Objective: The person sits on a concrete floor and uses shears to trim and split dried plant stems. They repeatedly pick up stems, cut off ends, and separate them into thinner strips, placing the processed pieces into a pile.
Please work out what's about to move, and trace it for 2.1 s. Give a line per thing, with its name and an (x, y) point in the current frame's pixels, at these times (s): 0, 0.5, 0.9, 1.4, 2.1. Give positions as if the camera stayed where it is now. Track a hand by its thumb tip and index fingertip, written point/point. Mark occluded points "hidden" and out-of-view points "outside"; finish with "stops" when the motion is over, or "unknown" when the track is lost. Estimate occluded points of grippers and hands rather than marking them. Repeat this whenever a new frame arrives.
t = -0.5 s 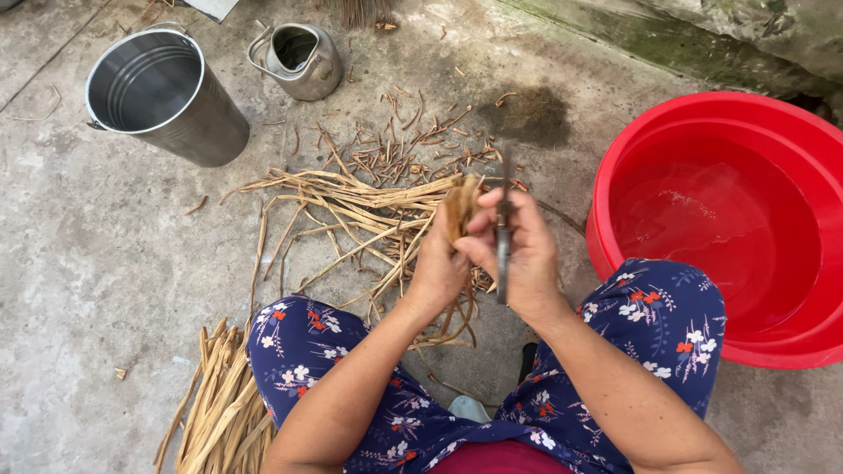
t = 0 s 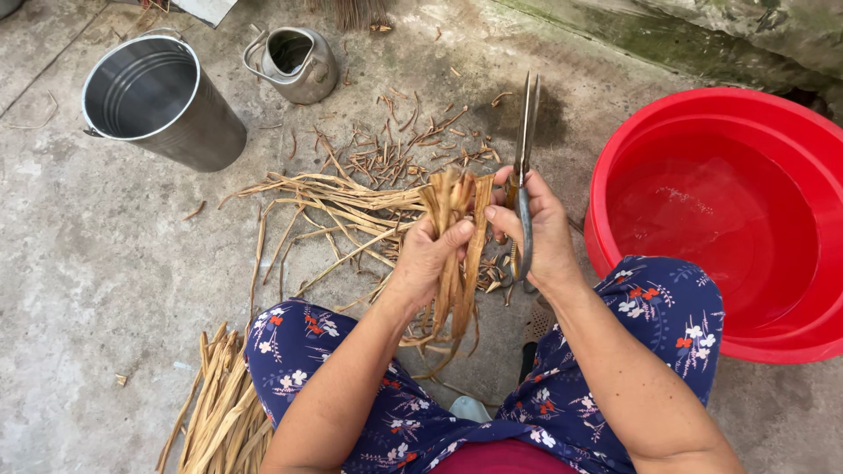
bundle of dried plant stems: (456, 241) (444, 238) (435, 237) (435, 237) (445, 248)
large metal shears: (522, 191) (503, 209) (474, 214) (471, 217) (536, 187)
left hand: (472, 225)/(474, 205) (459, 218)/(457, 212) (448, 210)/(445, 207) (445, 209)/(443, 207) (478, 243)/(473, 214)
right hand: (487, 209)/(496, 179) (469, 224)/(497, 183) (450, 250)/(487, 199) (449, 252)/(480, 207) (511, 229)/(524, 167)

